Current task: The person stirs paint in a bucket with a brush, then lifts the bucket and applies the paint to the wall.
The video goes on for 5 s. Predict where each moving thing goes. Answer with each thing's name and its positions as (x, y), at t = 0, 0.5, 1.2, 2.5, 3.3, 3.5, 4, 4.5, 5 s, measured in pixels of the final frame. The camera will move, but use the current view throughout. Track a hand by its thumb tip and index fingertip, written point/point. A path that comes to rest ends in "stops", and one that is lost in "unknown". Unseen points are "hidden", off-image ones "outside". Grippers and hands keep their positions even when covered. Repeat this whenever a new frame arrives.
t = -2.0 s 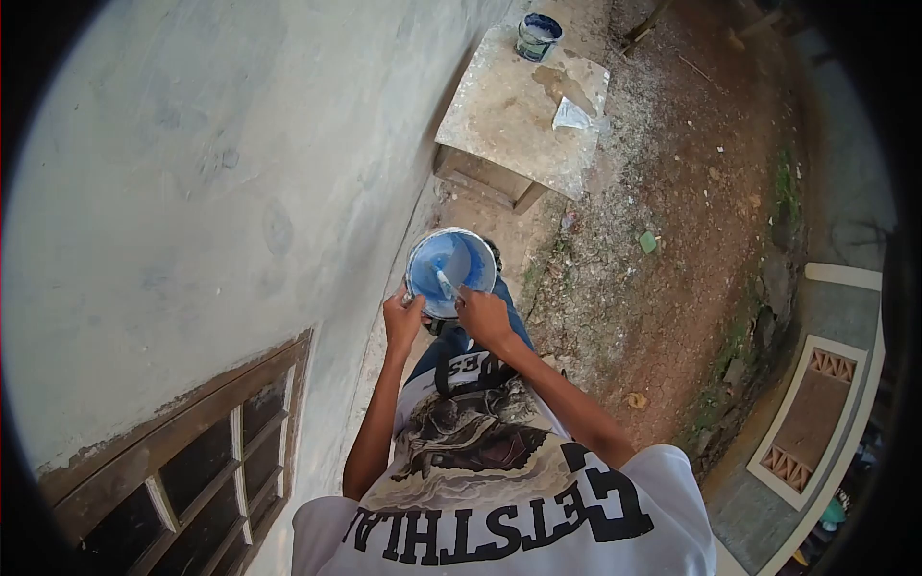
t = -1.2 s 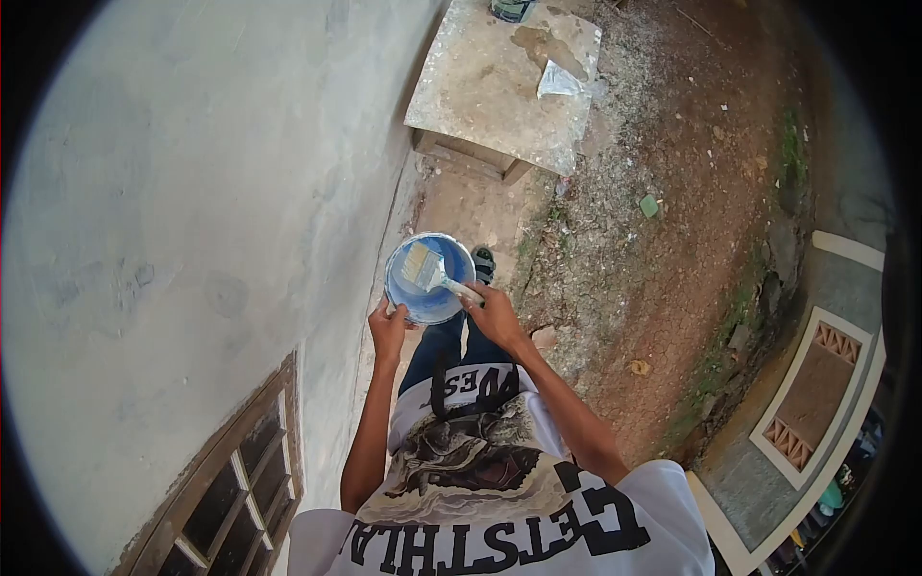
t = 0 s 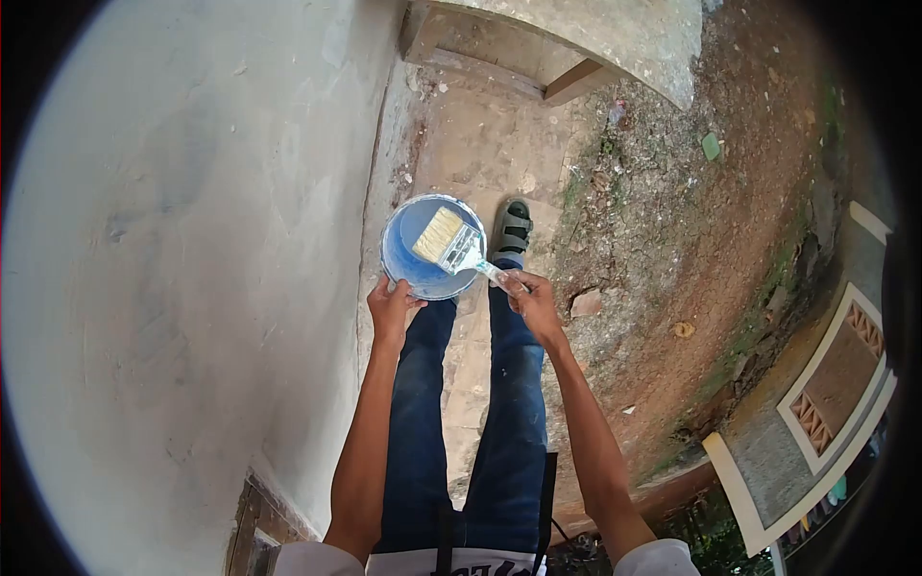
blue paint bucket with white rim: (434, 248) (422, 226) (418, 240) (415, 238) (416, 256) (418, 254) (422, 257) (414, 259) (416, 238)
wide paintbrush: (464, 252) (449, 231) (435, 204) (401, 187) (391, 205) (382, 216) (381, 221) (388, 216) (432, 240)
left hand: (407, 280)/(405, 269) (405, 253)/(405, 247) (406, 261)/(407, 256) (400, 258)/(401, 253) (401, 271)/(401, 265) (402, 271)/(402, 266) (402, 274)/(402, 267) (398, 273)/(399, 267) (400, 258)/(400, 255)
right hand: (503, 280)/(495, 283) (477, 246)/(475, 244) (468, 210)/(463, 214) (414, 195)/(420, 193) (398, 211)/(405, 211) (389, 224)/(396, 224) (386, 229)/(395, 233) (397, 226)/(404, 226) (456, 245)/(462, 241)

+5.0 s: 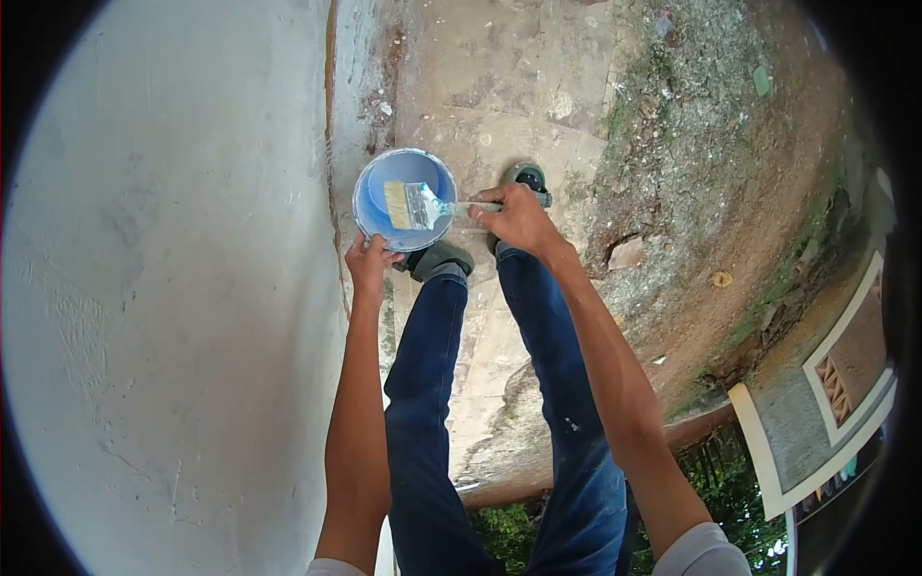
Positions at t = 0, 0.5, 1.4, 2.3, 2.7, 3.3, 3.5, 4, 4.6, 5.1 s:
blue paint bucket with white rim: (405, 200) (428, 200) (428, 203) (440, 211) (433, 206) (433, 200) (431, 198) (437, 192) (429, 191) (434, 179)
wide paintbrush: (431, 207) (396, 100) (339, 131) (349, 123) (357, 97) (339, 89) (360, 79) (337, 87) (358, 66) (412, 91)
left hand: (382, 236)/(382, 229) (395, 230)/(394, 221) (397, 230)/(396, 218) (409, 238)/(409, 227) (402, 232)/(403, 220) (402, 226)/(402, 214) (404, 223)/(404, 210) (405, 220)/(405, 207) (402, 215)/(402, 203) (404, 208)/(404, 194)
right hand: (475, 213)/(483, 203) (437, 123)/(439, 127) (347, 144)/(362, 141) (357, 133)/(372, 133) (360, 107)/(379, 113) (347, 99)/(369, 96) (366, 91)/(387, 93) (343, 100)/(364, 98) (363, 76)/(383, 80) (453, 105)/(459, 100)

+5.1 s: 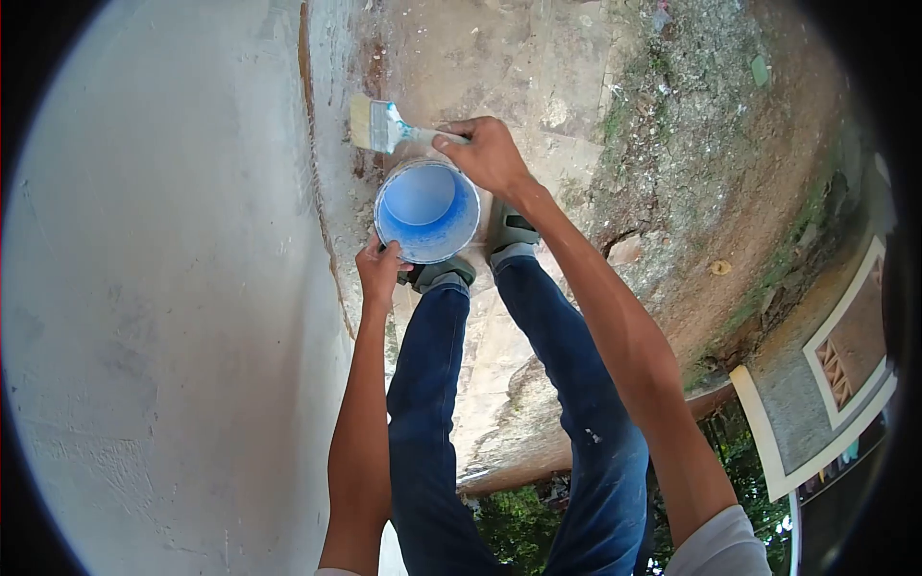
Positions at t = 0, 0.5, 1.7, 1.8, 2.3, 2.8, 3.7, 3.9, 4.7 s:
blue paint bucket with white rim: (426, 210) (451, 204) (440, 165) (425, 164) (402, 185) (403, 186) (413, 186) (408, 184) (404, 170)
wide paintbrush: (396, 128) (481, 197) (446, 163) (446, 164) (355, 75) (332, 76) (315, 71) (336, 54) (319, 40)
left hand: (398, 245)/(396, 228) (419, 238)/(413, 226) (402, 199)/(401, 190) (391, 199)/(391, 190) (373, 218)/(375, 210) (374, 213)/(373, 203) (379, 215)/(381, 205) (376, 212)/(378, 203) (368, 199)/(368, 188)
right hand: (441, 143)/(448, 133) (489, 223)/(504, 216) (490, 184)/(490, 180) (504, 184)/(496, 183) (369, 89)/(387, 85) (337, 87)/(360, 83) (324, 81)/(349, 79) (339, 68)/(360, 67) (323, 54)/(345, 56)

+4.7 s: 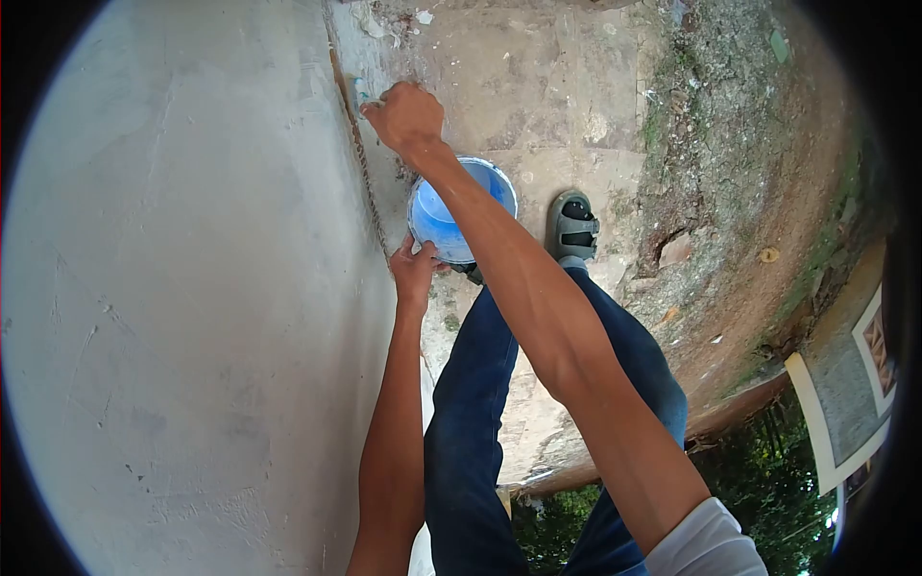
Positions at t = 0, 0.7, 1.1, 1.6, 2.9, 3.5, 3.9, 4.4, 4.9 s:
blue paint bucket with white rim: (462, 210) (473, 204) (511, 208) (550, 217) (538, 217) (433, 182) (443, 199) (446, 194) (449, 212)
wide paintbrush: (360, 95) (523, 213) (532, 197) (548, 228) (538, 222) (431, 64) (344, 63) (346, 73) (380, 87)
left hand: (433, 242)/(431, 230) (445, 238)/(440, 229) (484, 244)/(476, 230) (520, 255)/(509, 240) (495, 269)/(487, 246) (415, 231)/(413, 220) (423, 242)/(421, 232) (427, 240)/(424, 226) (428, 257)/(426, 241)
right hand: (368, 110)/(389, 107) (560, 230)/(566, 208) (545, 228)/(559, 226) (567, 249)/(577, 247) (598, 256)/(586, 247) (483, 74)/(477, 83) (351, 72)/(372, 67) (366, 78)/(386, 76) (386, 101)/(407, 96)

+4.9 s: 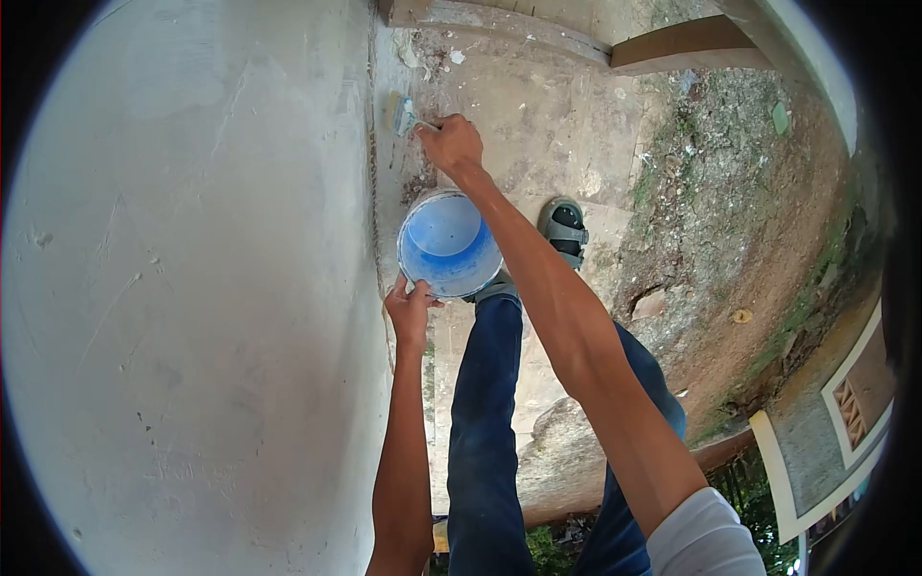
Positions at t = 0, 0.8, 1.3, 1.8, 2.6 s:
blue paint bucket with white rim: (449, 243) (447, 265) (449, 275) (453, 275) (449, 268)
wide paintbrush: (409, 118) (400, 159) (400, 177) (419, 175) (379, 124)
left hand: (425, 281)/(424, 266) (425, 301)/(423, 290) (424, 309)/(423, 300) (429, 310)/(428, 301) (422, 304)/(419, 288)
right hand: (413, 133)/(430, 131) (413, 175)/(425, 173) (412, 193)/(425, 192) (433, 190)/(442, 189) (393, 140)/(412, 132)

